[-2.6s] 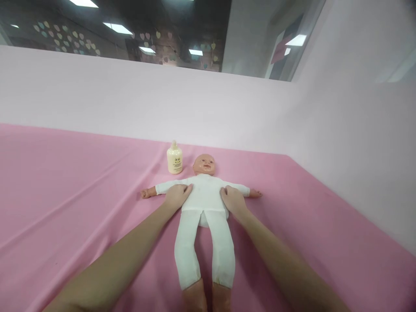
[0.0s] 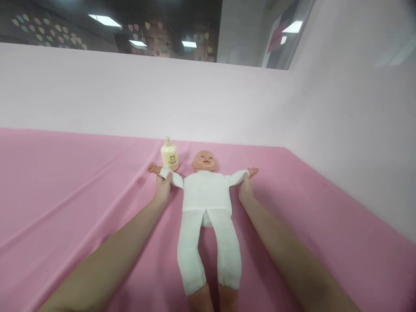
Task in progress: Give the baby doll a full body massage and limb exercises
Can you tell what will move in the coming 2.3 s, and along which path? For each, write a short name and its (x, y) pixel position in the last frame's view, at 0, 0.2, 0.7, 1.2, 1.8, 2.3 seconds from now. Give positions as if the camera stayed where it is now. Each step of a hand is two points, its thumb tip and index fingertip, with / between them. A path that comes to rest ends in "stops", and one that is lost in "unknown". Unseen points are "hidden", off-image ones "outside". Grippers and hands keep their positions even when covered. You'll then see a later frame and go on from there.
left hand: (172, 172)/(167, 168) (174, 173)/(161, 167) (186, 186)/(192, 173) (178, 176)/(167, 167) (185, 186)/(191, 172) (174, 172)/(160, 162)
right hand: (246, 173)/(254, 167) (240, 173)/(254, 167) (225, 183)/(219, 174) unknown

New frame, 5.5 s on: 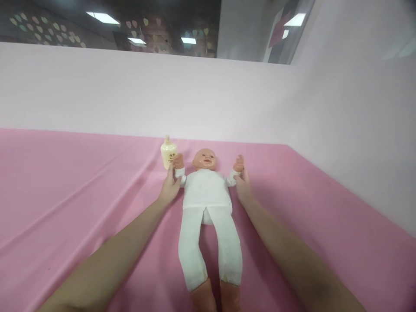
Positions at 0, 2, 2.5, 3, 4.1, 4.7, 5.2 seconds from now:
left hand: (182, 176)/(174, 161) (182, 177)/(180, 164) (182, 177)/(179, 166) (181, 175)/(172, 162) (183, 177)/(182, 164) (179, 175)/(177, 166) (188, 182)/(193, 171)
right hand: (235, 177)/(239, 162) (230, 177)/(230, 164) (229, 177)/(231, 164) (232, 176)/(233, 164) (231, 175)/(230, 165) (235, 175)/(239, 165) (227, 179)/(221, 171)

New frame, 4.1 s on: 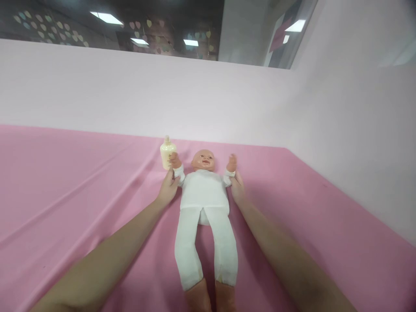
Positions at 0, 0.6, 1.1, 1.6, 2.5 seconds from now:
left hand: (182, 177)/(181, 165) (178, 175)/(176, 166) (186, 183)/(192, 172) (175, 174)/(170, 166) (177, 174)/(172, 166)
right hand: (230, 177)/(228, 167) (233, 177)/(238, 166) (225, 180)/(219, 172) (234, 179)/(244, 165) (235, 179)/(243, 166)

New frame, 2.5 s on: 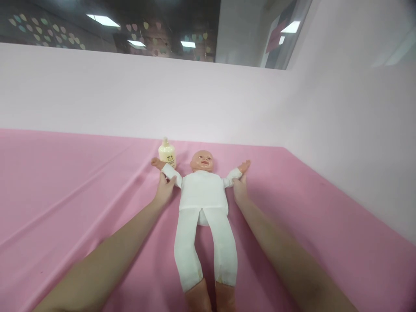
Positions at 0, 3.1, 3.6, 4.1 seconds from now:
left hand: (176, 175)/(170, 167) (173, 174)/(165, 165) (182, 183)/(188, 170) (174, 175)/(163, 162)
right hand: (234, 179)/(242, 166) (234, 179)/(244, 165) (224, 182)/(220, 172) (233, 179)/(242, 164)

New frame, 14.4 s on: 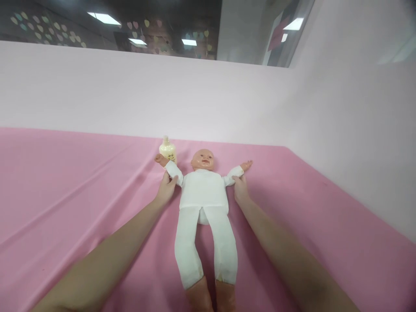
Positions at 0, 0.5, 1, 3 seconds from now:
right hand: (233, 177)/(235, 167) (226, 180)/(222, 170) (234, 178)/(236, 167) (232, 177)/(235, 166)

